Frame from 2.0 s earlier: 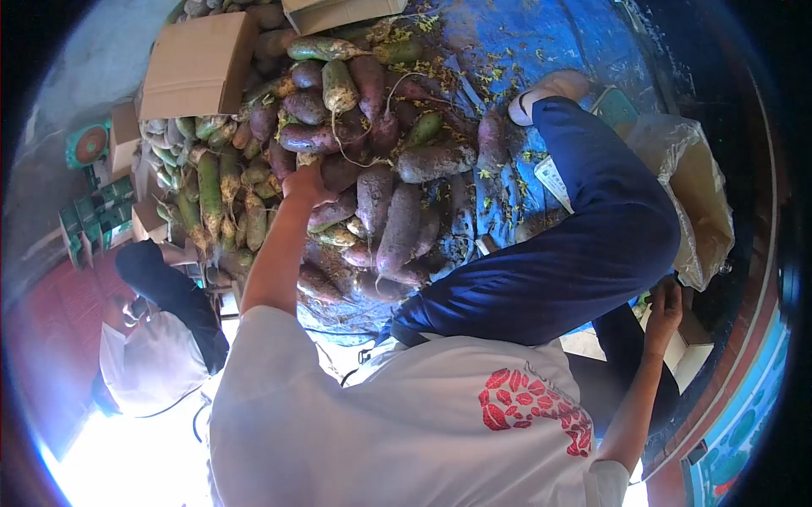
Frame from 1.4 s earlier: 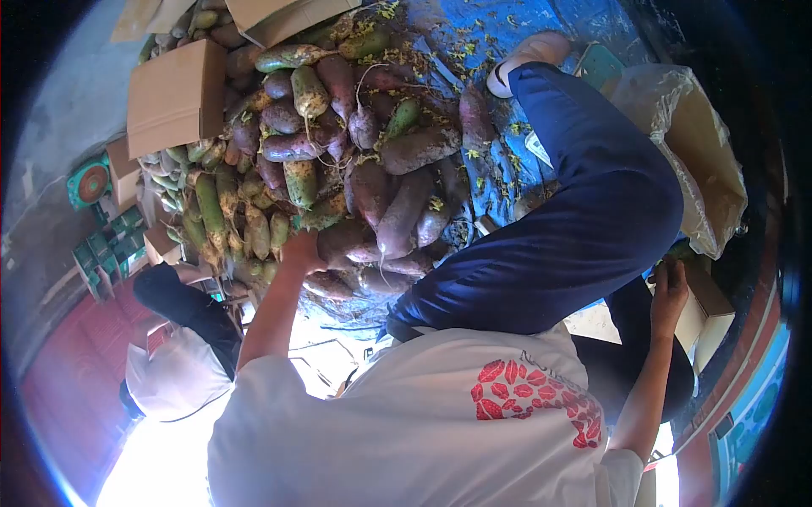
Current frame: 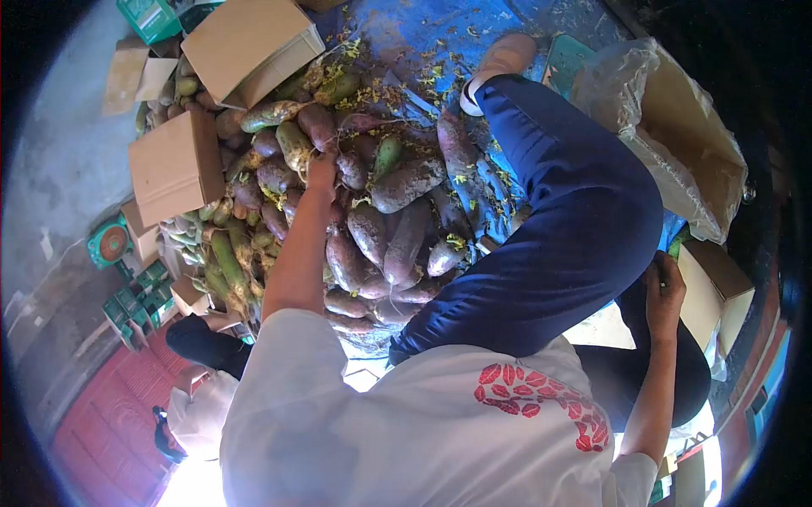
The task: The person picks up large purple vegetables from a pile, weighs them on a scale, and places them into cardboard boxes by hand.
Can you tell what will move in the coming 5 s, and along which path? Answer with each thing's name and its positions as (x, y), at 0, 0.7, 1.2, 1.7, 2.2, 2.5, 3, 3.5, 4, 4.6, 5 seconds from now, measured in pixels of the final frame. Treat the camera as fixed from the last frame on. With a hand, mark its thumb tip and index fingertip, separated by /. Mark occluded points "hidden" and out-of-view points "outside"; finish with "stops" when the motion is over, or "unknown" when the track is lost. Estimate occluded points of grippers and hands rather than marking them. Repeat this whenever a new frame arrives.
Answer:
tapered purple radish: (318, 127) (352, 87) (401, 112) (401, 112) (401, 112) (401, 112) (401, 112) (401, 112) hidden hidden hidden
green radish with long root: (294, 146) (319, 135) (317, 133) (317, 133) (317, 133) (317, 133) (317, 133) hidden hidden hidden hidden
large plump purple radish: hidden hidden hidden (292, 168) (292, 168) (282, 157) (286, 163) (304, 119) (613, 179) (576, 269) (575, 265)
left hand: (331, 150)/(336, 155) (320, 101)/(331, 102) (385, 181)/(391, 185) (265, 149)/(243, 152) (277, 137)/(253, 152) (282, 136)/(246, 137) (287, 163)/(257, 151) (223, 189)/(219, 128) (727, 263)/(708, 181) (596, 312)/(588, 307) (594, 312)/(594, 291)
right hand: (655, 268)/(655, 256) (660, 259)/(659, 247) (663, 258)/(663, 247) (662, 264)/(662, 253) (635, 245)/(633, 233) (630, 241)/(630, 228) (642, 241)/(641, 228) (643, 209)/(681, 128) (673, 356)/(761, 301) (600, 378)/(644, 324) (602, 368)/(641, 317)

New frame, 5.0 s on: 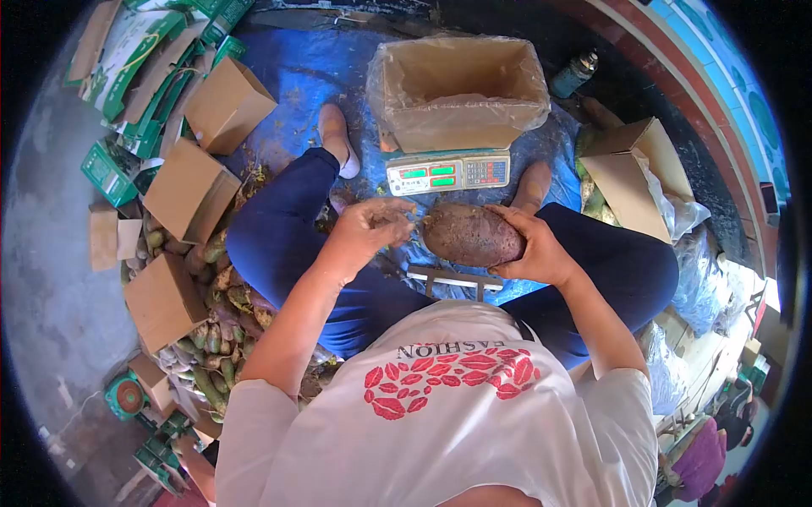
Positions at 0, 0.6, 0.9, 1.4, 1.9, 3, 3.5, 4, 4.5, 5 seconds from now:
large plump purple radish: (471, 234) (464, 245) (463, 238) (457, 237) (437, 241) (439, 254) (436, 256) (436, 246) (439, 251) (446, 243)
left hand: (412, 224)/(412, 214) (401, 227)/(400, 234) (411, 228)/(409, 226) (405, 221)/(398, 215) (421, 233)/(420, 209) (432, 238)/(418, 231) (430, 237)/(418, 229) (420, 226)/(413, 218) (431, 241)/(421, 220) (438, 221)/(433, 218)
right hand: (496, 272)/(490, 209) (488, 268)/(478, 211) (492, 261)/(480, 205) (495, 257)/(479, 205) (496, 249)/(489, 214) (481, 237)/(476, 242) (481, 234)/(475, 241) (488, 239)/(478, 240) (488, 240)/(478, 242) (467, 254)/(473, 199)

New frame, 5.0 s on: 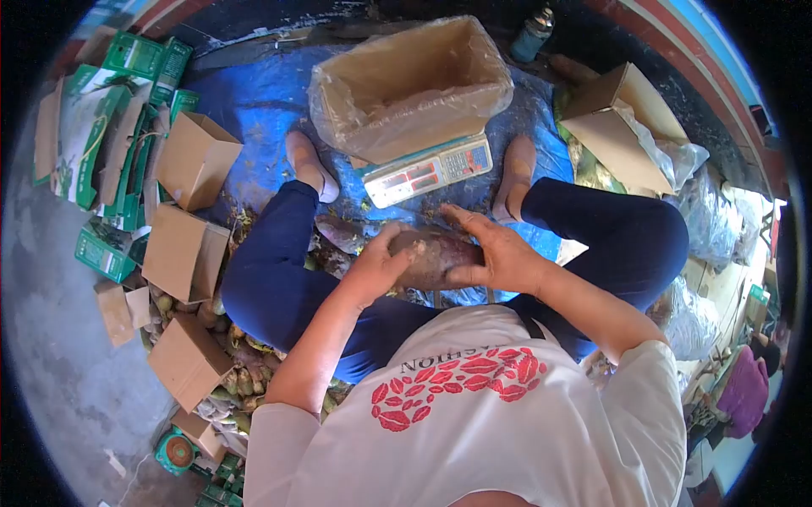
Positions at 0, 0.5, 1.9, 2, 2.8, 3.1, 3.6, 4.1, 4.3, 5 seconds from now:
large plump purple radish: (435, 257) (460, 143) (385, 105) stops
short purple radish: hidden hidden hidden hidden (270, 309) (272, 309) (294, 311) stops
left hand: (417, 243)/(414, 238) (374, 215)/(365, 173) (367, 159)/(360, 123) (359, 154)/(353, 120) (302, 319)/(288, 314) (283, 289)/(266, 294) (305, 316)/(304, 312) (278, 340)/(280, 335) (279, 355)/(276, 354) (246, 348)/(228, 347)
right hand: (454, 273)/(449, 213) (483, 200)/(467, 109) (418, 204)/(412, 190) (439, 225)/(432, 208) unknown

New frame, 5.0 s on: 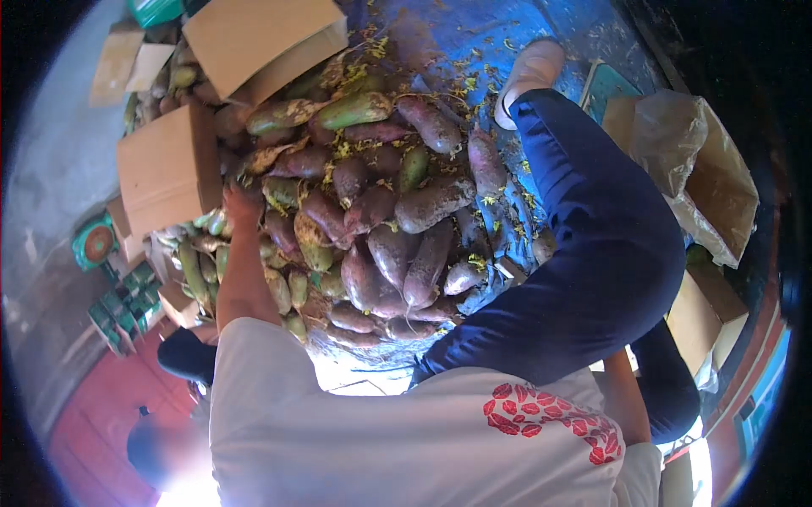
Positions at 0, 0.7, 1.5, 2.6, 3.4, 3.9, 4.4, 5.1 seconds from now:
large muddy purple radish: (249, 195) (251, 200) outside (628, 338) (619, 337) (613, 340) (616, 340) (612, 324)
left hand: (256, 193)/(233, 179) (268, 207)/(248, 190) (113, 210)/(82, 78) (645, 306)/(635, 298) (612, 319)/(614, 299) (624, 290)/(612, 291) (644, 315)/(628, 305) (624, 273)/(611, 271)

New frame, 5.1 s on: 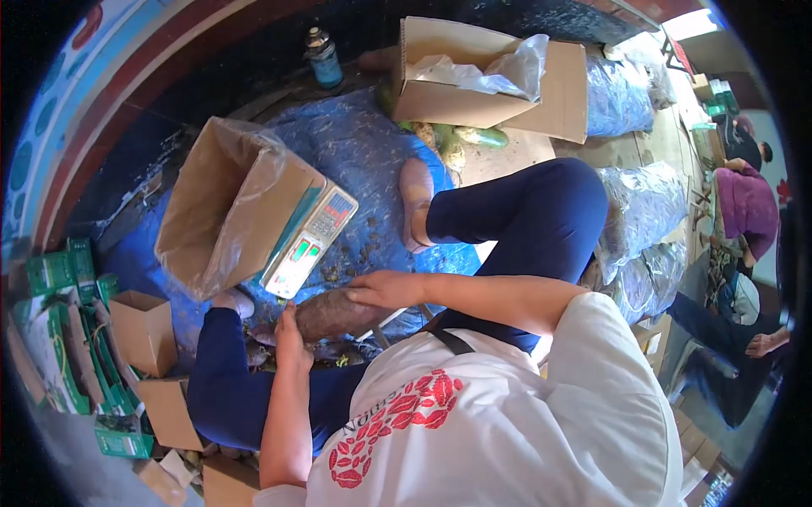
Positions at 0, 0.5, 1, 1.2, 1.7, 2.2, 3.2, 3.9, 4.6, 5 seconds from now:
large muddy purple radish: (337, 313) (342, 311) (327, 309) (327, 306) (337, 310) (340, 312) (336, 302) (337, 302) (331, 293) (323, 291)
left hand: (288, 303)/(301, 302) (293, 302)/(304, 303) (278, 304)/(292, 302) (280, 303)/(300, 300) (287, 305)/(298, 304) (301, 301)/(305, 300) (317, 297)/(317, 290) (287, 296)/(306, 286) (276, 300)/(287, 301) (282, 306)/(284, 303)
right hand: (349, 296)/(350, 293) (354, 286)/(356, 285) (361, 294)/(355, 291) (360, 292)/(347, 272) (365, 285)/(361, 277) (359, 291)/(350, 280) (363, 321)/(335, 276) (341, 267)/(337, 304) (344, 297)/(338, 278) (345, 301)/(333, 267)

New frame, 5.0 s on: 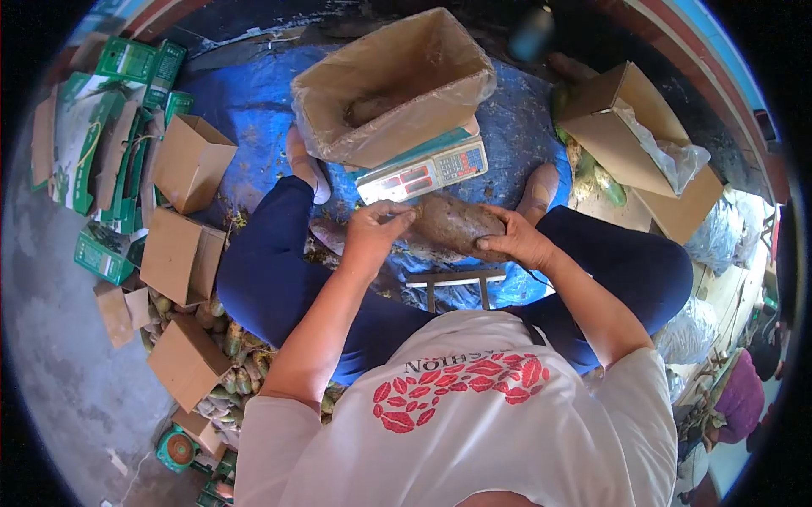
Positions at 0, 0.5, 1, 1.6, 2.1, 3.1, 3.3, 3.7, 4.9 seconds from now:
large muddy purple radish: (459, 227) (505, 119) (359, 113) (375, 138) (380, 136) hidden hidden hidden (255, 173)
long purple radish: hidden hidden hidden hidden hidden (332, 326) (332, 326) (338, 312) (122, 280)
left hand: (412, 215)/(413, 214) (363, 191)/(357, 169) (372, 179)/(366, 160) (384, 190)/(376, 176) (386, 188)/(376, 170) (204, 310)/(205, 298) (306, 353)/(291, 347) (367, 326)/(340, 309) (125, 335)/(137, 255)
right hand: (479, 249)/(471, 211) (534, 162)/(529, 101) (383, 114)/(362, 86) (404, 141)/(388, 123) (405, 136)/(388, 117) (467, 243)/(464, 232) (471, 245)/(472, 233) (488, 255)/(480, 244) (280, 255)/(258, 201)

